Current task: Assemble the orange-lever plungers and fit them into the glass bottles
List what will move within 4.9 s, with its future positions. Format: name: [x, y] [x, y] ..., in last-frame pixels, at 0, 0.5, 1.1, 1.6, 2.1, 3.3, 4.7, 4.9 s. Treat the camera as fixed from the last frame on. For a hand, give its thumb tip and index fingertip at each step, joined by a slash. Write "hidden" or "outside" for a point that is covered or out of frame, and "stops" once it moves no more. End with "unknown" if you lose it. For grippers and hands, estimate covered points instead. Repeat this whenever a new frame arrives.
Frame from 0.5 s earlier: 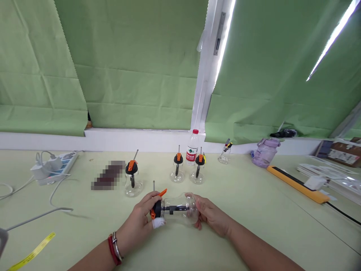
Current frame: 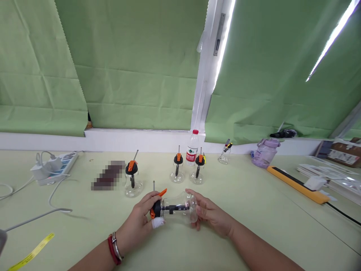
glass bottle with orange-lever plunger: [174, 208] [174, 206] [175, 208] [175, 208] [175, 208] [174, 205] [224, 181] [220, 179]
glass bottle with orange-lever plunger: [133, 179] [133, 179] [133, 179] [133, 179] [133, 179] [133, 179] [133, 180] [140, 177]
left hand: [164, 218]/[164, 199] [164, 216]/[165, 198] [162, 218]/[164, 197] [162, 218]/[164, 197] [163, 219]/[165, 198] [162, 216]/[163, 196] [139, 192]/[142, 182] [142, 195]/[145, 181]
right hand: [196, 206]/[186, 190] [196, 215]/[189, 186] [197, 202]/[186, 192] [196, 196]/[183, 202] [196, 203]/[186, 192] [195, 216]/[190, 185] [224, 196]/[222, 183] [219, 192]/[218, 178]

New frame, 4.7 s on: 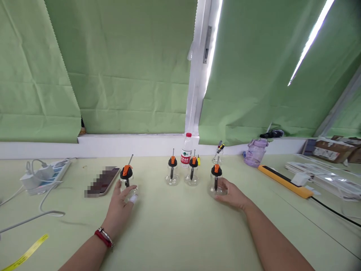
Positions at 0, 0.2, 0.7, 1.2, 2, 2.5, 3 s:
glass bottle with orange-lever plunger: [216, 181] [213, 180] [209, 176] stops
glass bottle with orange-lever plunger: [128, 184] [135, 182] [147, 177] [148, 176] [144, 233] [145, 237] [143, 233]
left hand: [134, 196]/[137, 187] [137, 199]/[140, 185] [143, 201]/[142, 185] [152, 174]/[147, 160] [150, 202]/[152, 201] [152, 200]/[152, 203] [150, 198]/[150, 201]
right hand: [217, 196]/[215, 183] [212, 193]/[212, 179] [210, 191]/[212, 175] [214, 180]/[227, 167] [175, 190]/[176, 204] [173, 195]/[177, 203] [171, 195]/[175, 203]

